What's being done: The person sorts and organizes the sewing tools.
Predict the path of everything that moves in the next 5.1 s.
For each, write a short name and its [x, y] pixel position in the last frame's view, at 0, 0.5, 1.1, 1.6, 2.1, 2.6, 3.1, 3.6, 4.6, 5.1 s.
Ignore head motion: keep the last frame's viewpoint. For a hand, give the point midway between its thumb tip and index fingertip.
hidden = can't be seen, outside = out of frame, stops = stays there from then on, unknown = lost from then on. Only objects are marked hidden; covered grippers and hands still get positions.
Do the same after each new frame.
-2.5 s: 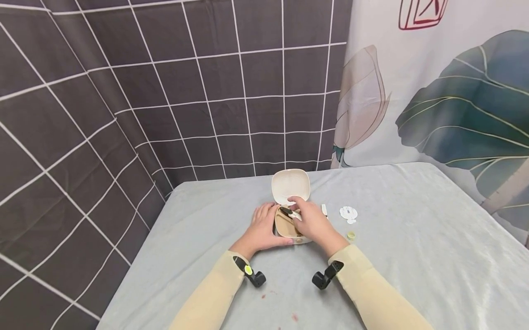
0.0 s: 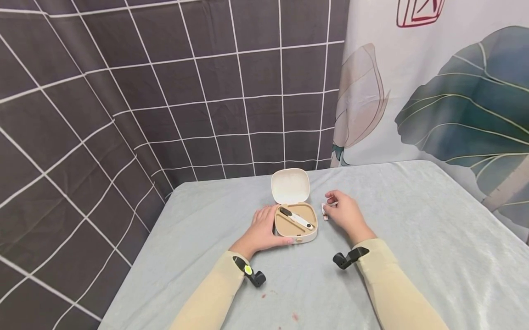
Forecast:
small white seam ripper: [324, 211] [324, 208] [323, 206] [318, 201] [310, 203] [305, 207] [301, 208] [299, 210] stops
right hand: [330, 201] [329, 207] [330, 206] [325, 199] [316, 202] [311, 204] [308, 206] [306, 206] [316, 196] [342, 200]

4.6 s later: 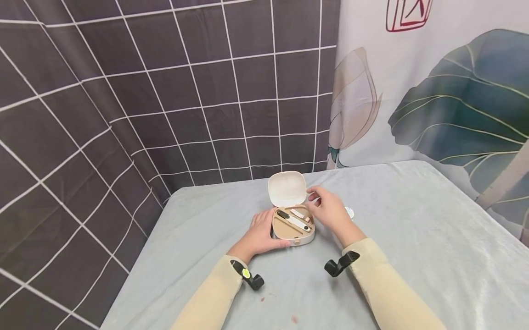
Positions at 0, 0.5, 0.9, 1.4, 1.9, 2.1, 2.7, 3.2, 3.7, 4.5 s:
round white needle case: [350, 212] [346, 212] [344, 212] [344, 213] [343, 210] [341, 209] [319, 204] [297, 208] [285, 214] [281, 220]
right hand: [312, 198] [339, 201] [346, 207] [347, 209] [347, 206] [345, 203] [322, 200] [297, 203] [285, 210] [281, 219]

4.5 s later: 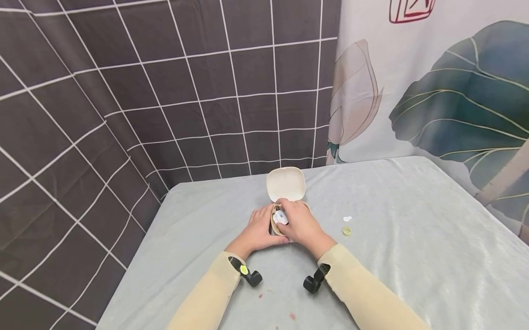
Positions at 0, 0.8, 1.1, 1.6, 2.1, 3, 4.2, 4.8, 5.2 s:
small white needle threader: [347, 218] [347, 218] [347, 218] [347, 218] [347, 218] [347, 218] [347, 218] [333, 212] [317, 207]
right hand: [280, 215] [281, 217] [281, 218] [280, 221] [283, 215] [335, 196] [351, 217] [337, 208] [321, 203]

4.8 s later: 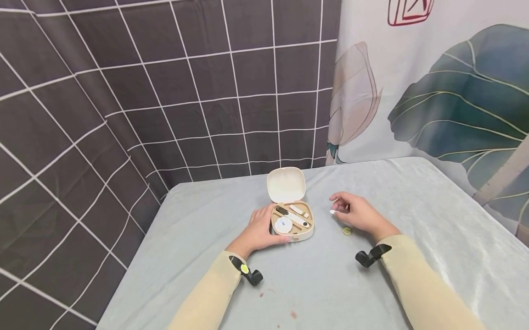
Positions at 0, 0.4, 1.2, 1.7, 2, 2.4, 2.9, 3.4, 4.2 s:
small white needle threader: [333, 212] [317, 207] [300, 204] [296, 206] stops
right hand: [337, 208] [321, 203] [304, 200] [304, 199] [308, 194] [312, 192] [326, 195] [342, 211] [344, 231]

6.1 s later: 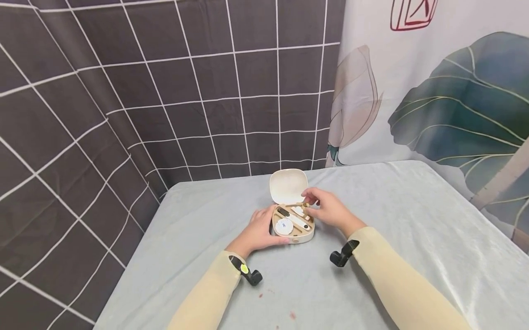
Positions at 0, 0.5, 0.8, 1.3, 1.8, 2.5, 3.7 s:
white hinged sewing box lid: [288, 186] [288, 186] [288, 186] [288, 186] [288, 186] [289, 188] [291, 207]
left hand: [290, 224] [290, 224] [287, 221] [268, 185] [274, 173] [280, 180] [290, 205]
right hand: [308, 204] [306, 202] [311, 193] [319, 171] [308, 165] [302, 177] [303, 202]

